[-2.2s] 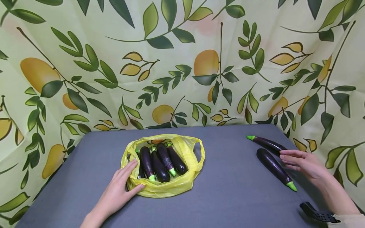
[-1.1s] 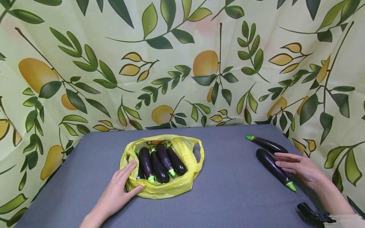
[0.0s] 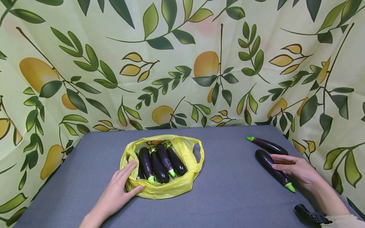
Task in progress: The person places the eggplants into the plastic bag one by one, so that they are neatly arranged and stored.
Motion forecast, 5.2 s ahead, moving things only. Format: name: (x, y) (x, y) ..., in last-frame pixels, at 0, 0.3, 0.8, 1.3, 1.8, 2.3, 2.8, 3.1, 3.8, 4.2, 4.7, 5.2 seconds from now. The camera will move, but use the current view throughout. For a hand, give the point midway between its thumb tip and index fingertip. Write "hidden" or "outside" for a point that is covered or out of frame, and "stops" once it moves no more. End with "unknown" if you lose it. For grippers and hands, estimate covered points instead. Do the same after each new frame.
purple eggplant with green stem: (274, 169) (274, 169) (274, 168) (274, 168) (269, 167) (263, 168) (255, 167) (242, 166) (207, 156) (193, 152) (181, 152) (179, 151)
right hand: (274, 162) (275, 162) (277, 161) (276, 159) (273, 159) (266, 160) (258, 160) (245, 158) (209, 149) (194, 146) (180, 146) (180, 144)

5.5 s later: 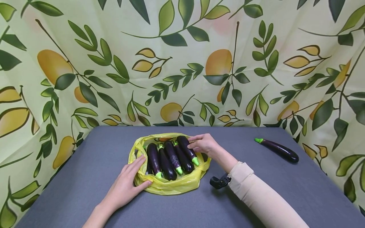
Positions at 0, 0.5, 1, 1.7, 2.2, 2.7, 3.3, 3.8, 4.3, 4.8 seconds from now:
right hand: (189, 145) (190, 147) (190, 148) (191, 149) (191, 150) (196, 149) (229, 149) (251, 149) (277, 138) (287, 136)

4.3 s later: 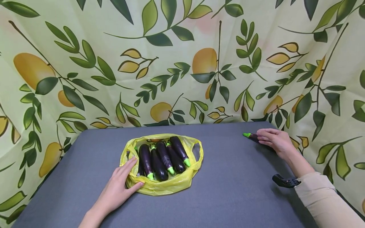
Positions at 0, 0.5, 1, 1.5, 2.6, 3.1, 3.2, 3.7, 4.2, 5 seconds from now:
purple eggplant with green stem: (263, 141) (263, 141) (263, 141) (263, 141) (263, 143) (262, 145) (261, 144) (256, 141) (241, 138) (215, 150)
right hand: (262, 133) (271, 129) (273, 131) (274, 132) (271, 143) (269, 144) (269, 143) (265, 141) (250, 139) (224, 149)

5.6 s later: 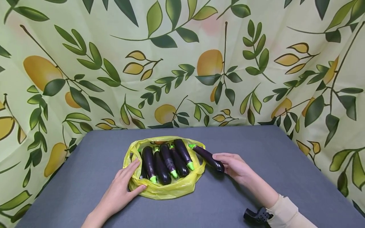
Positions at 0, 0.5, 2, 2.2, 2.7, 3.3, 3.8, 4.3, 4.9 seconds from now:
purple eggplant with green stem: (208, 157) (199, 154) (194, 154) (193, 154) (193, 155) (192, 154) stops
right hand: (214, 158) (204, 154) (199, 156) (198, 156) (198, 156) stops

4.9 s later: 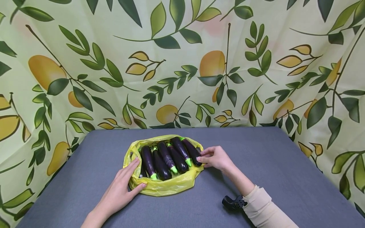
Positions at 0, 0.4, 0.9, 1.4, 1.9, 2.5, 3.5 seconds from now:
left hand: (144, 174) (143, 174) (142, 174) (140, 172) (135, 167) (139, 167) (151, 160)
right hand: (200, 159) (200, 159) (202, 159) (206, 155) (210, 151) (229, 149) (245, 149)

